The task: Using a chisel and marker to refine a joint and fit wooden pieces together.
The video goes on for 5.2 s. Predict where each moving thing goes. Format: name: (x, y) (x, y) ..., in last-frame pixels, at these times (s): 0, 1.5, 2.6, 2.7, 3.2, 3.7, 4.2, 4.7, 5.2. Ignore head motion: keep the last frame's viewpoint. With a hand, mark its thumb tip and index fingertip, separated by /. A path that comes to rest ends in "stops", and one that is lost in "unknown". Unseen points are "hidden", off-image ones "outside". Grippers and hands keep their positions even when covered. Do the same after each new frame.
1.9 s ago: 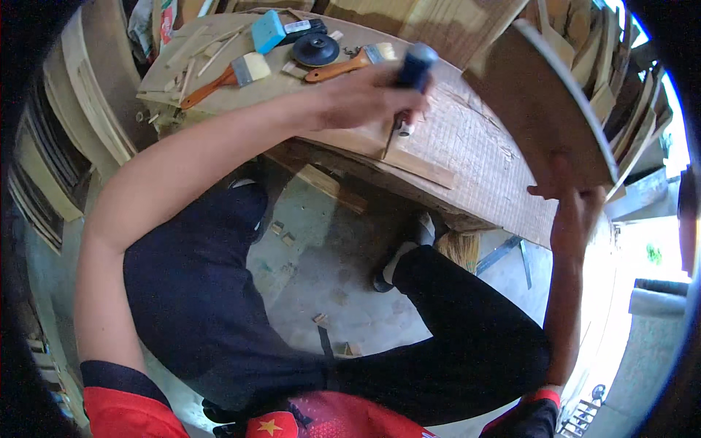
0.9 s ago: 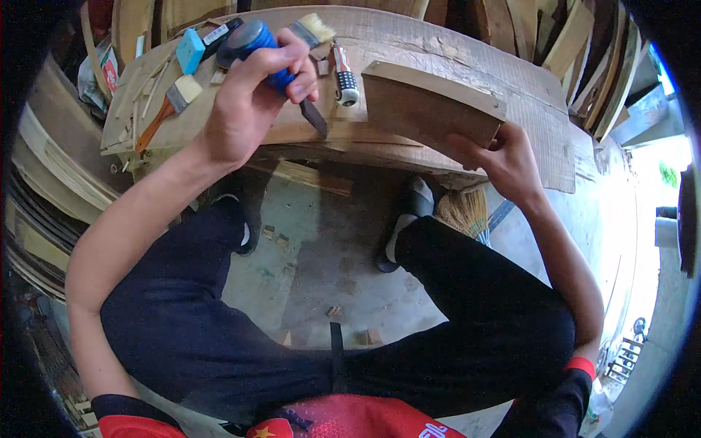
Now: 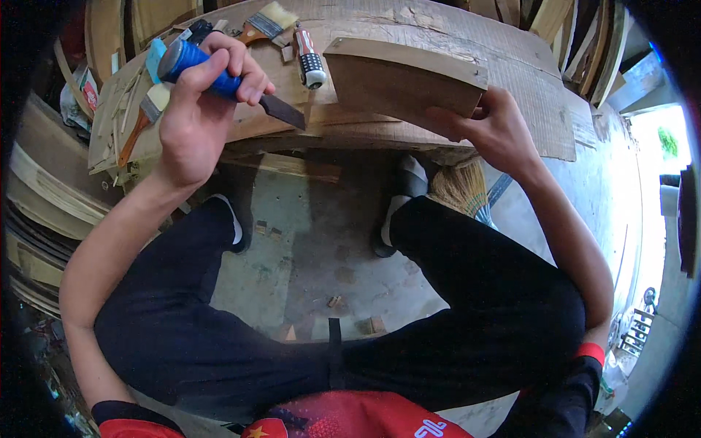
blue-handled chisel: (227, 83) (222, 97) (233, 92) (233, 90) (283, 82) (312, 72) (301, 75) (314, 73) (295, 77)
flat rectangular wooden block: (403, 83) (406, 87) (405, 90) (391, 92) outside (482, 3) (408, 0) hidden (415, 18)
left hand: (217, 56)/(230, 71) (197, 74)/(210, 78) (250, 91)/(253, 102) (261, 94)/(263, 108) (308, 108)/(298, 97) (321, 88)/(322, 76) (326, 93)/(319, 86) (340, 104)/(324, 91) (310, 88)/(311, 87)
right hand: (435, 119)/(443, 102) (435, 126)/(441, 103) (430, 126)/(434, 99) (428, 131)/(427, 108) (500, 179)/(559, 47) (552, 160)/(593, 99) (489, 131)/(543, 50) unknown

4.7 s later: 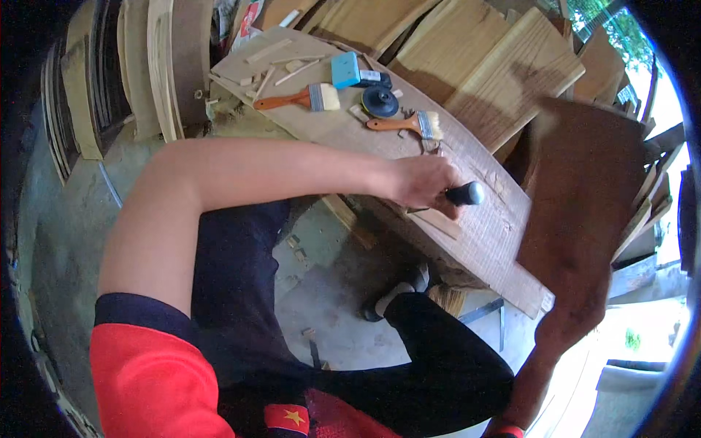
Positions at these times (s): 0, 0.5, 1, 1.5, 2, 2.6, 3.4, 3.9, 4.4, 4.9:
blue-handled chisel: (451, 198) (442, 193) (450, 199) (432, 186) (416, 158) (398, 156) (397, 150) (401, 143) (423, 146) (440, 153)
flat rectangular wooden block: (580, 197) (505, 205) (607, 212) (486, 236) (466, 213) (489, 197) (457, 211) (455, 212) (453, 206) (513, 161)
left hand: (455, 223)/(446, 209) (448, 205)/(443, 202) (444, 221)/(444, 211) (434, 207)/(431, 198) (428, 173)/(422, 171) (408, 161)/(405, 163) (403, 139)/(402, 150) (410, 133)/(405, 144) (440, 152)/(421, 154) (448, 170)/(434, 163)
right hand: (554, 268)/(589, 259) (513, 276)/(551, 260) (558, 276)/(574, 271) (502, 266)/(513, 259) (479, 233)/(481, 227) (494, 216)/(496, 215) (466, 236)/(469, 235) (463, 235)/(468, 231) (462, 229)/(471, 220) (516, 205)/(531, 200)

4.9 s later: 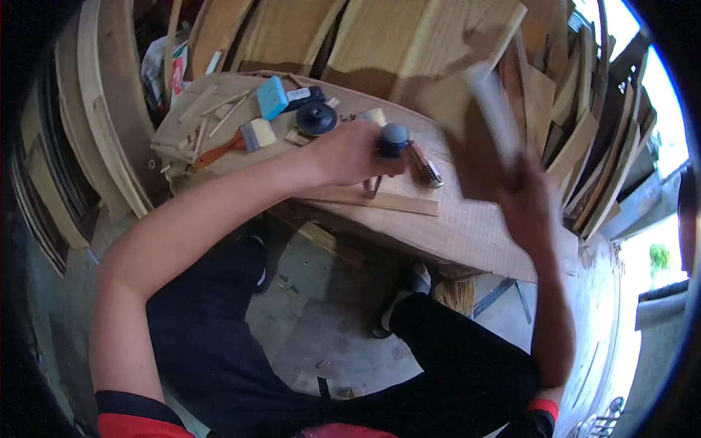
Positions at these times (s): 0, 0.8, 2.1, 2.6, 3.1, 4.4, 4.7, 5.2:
blue-handled chisel: (388, 151) (418, 155) (392, 138) (387, 141) (392, 146) (398, 149) (392, 148) (400, 149)
flat rectangular wooden block: (473, 131) (554, 114) (502, 137) (491, 152) (483, 156) (489, 99) (447, 118) (517, 107)
left hand: (401, 166)/(386, 163) (430, 171)/(419, 173) (416, 148)/(392, 154) (409, 147)/(386, 154) (414, 155)/(392, 157) (413, 161)/(403, 164) (412, 151)/(398, 152) (416, 165)/(405, 161)
right hand: (492, 181)/(508, 169) (561, 188)/(574, 173) (529, 177)/(530, 161) (518, 184)/(516, 169) (509, 186)/(507, 177) (564, 126)/(570, 105) (474, 141)/(500, 102) (534, 148)/(552, 119)

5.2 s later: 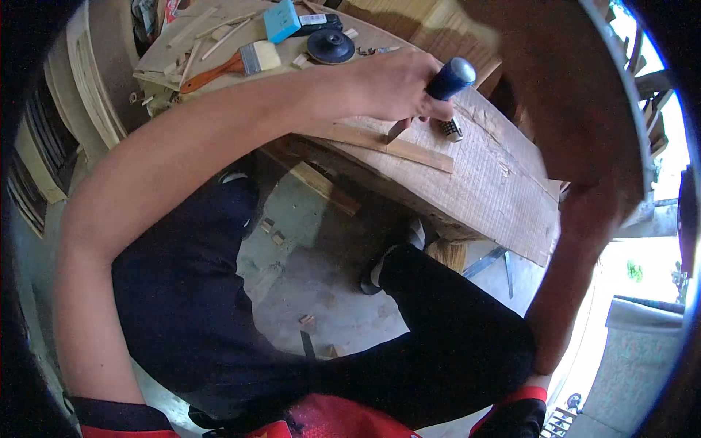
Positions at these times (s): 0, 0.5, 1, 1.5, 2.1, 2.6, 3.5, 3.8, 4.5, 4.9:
blue-handled chisel: (434, 94) (431, 96) (422, 90) (429, 91) (415, 92) (433, 95) (418, 96) (434, 93) (428, 98) (429, 99)
flat rectangular wooden block: (575, 88) (630, 89) (629, 97) (593, 81) (582, 107) (635, 112) (507, 70) (654, 101) (646, 102) (639, 99)
left hand: (451, 115)/(435, 108) (452, 114)/(430, 106) (453, 112)/(417, 107) (445, 112)/(418, 97) (442, 113)/(422, 105) (453, 117)/(424, 102) (451, 117)/(423, 104) (451, 118)/(422, 103) (439, 122)/(417, 100) (463, 126)/(442, 110)
right hand: (586, 134)/(603, 112) (584, 142)/(600, 123) (589, 160)/(590, 121) (567, 158)/(581, 139) (596, 142)/(613, 121) (580, 159)/(602, 139) (574, 158)/(606, 142) (585, 138)/(607, 122) (568, 156)/(592, 146) (617, 192)/(639, 183)

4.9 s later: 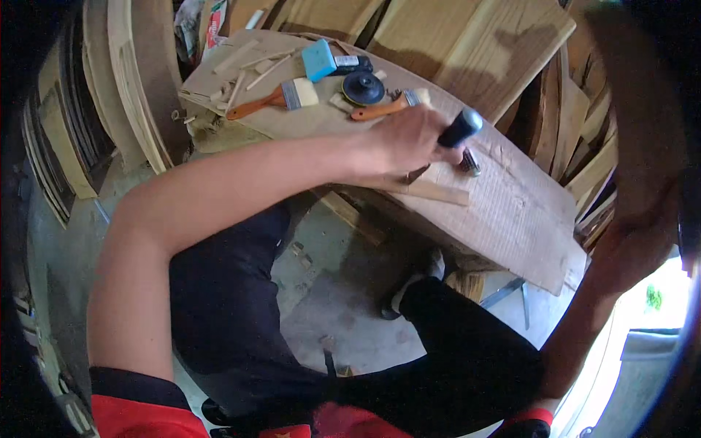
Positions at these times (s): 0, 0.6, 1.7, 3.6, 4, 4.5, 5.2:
blue-handled chisel: (449, 139) (432, 142) (436, 147) (376, 122) (361, 112) (383, 132) (380, 137)
flat rectangular wooden block: (641, 115) (521, 122) (508, 92) (502, 184) (501, 192) stops
thin wooden strip: (403, 186) (403, 186) (403, 186) (403, 186) (395, 182) (406, 174) (417, 179)
left hand: (478, 162)/(461, 149) (460, 161)/(429, 150) (456, 162)/(437, 145) (398, 132)/(391, 125) (385, 120)/(376, 117) (402, 149)/(391, 137) (397, 146)/(387, 138)
right hand: (623, 211)/(644, 199) (556, 176)/(576, 156) (547, 171)/(563, 129) (470, 215)/(479, 183) (416, 192)/(406, 163) (421, 189)/(419, 174) (419, 189)/(416, 173)

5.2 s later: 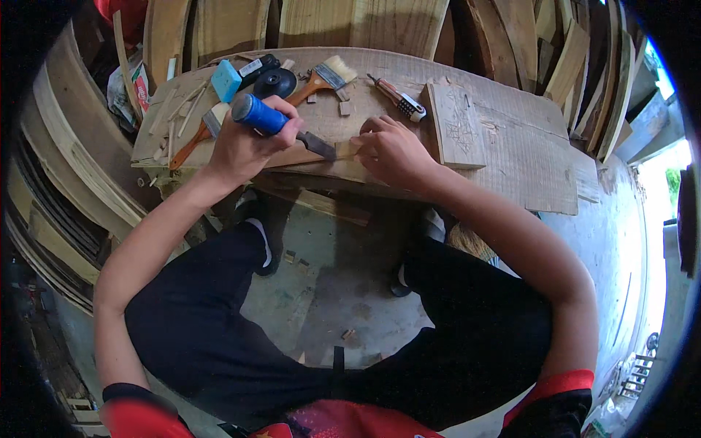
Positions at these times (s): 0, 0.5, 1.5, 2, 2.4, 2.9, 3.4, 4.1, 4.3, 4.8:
blue-handled chisel: (282, 126) (278, 128) (307, 120) (318, 117) (332, 117) (360, 112) (349, 103) (360, 106) (337, 114) (351, 126)
flat rectangular wooden block: (456, 126) (456, 126) (454, 123) (465, 95) (389, 51) (363, 67) (547, 20) outside (330, 84) (344, 81)
left hand: (301, 127)/(292, 123) (292, 126)/(286, 124) (330, 127)/(296, 130) (340, 127)/(305, 132) (351, 124)/(323, 126) (373, 120)/(347, 105) (364, 124)/(345, 108) (370, 133)/(350, 121) (379, 127)/(352, 117) (358, 133)/(338, 121)
right hand: (363, 156)/(356, 142) (362, 156)/(357, 144) (437, 151)/(483, 104) (472, 119)/(491, 86) (465, 92)/(430, 72) (406, 145)/(430, 1) (511, 83)/outside (444, 109)/outside (443, 146)/(465, 20) (394, 144)/(409, 3)

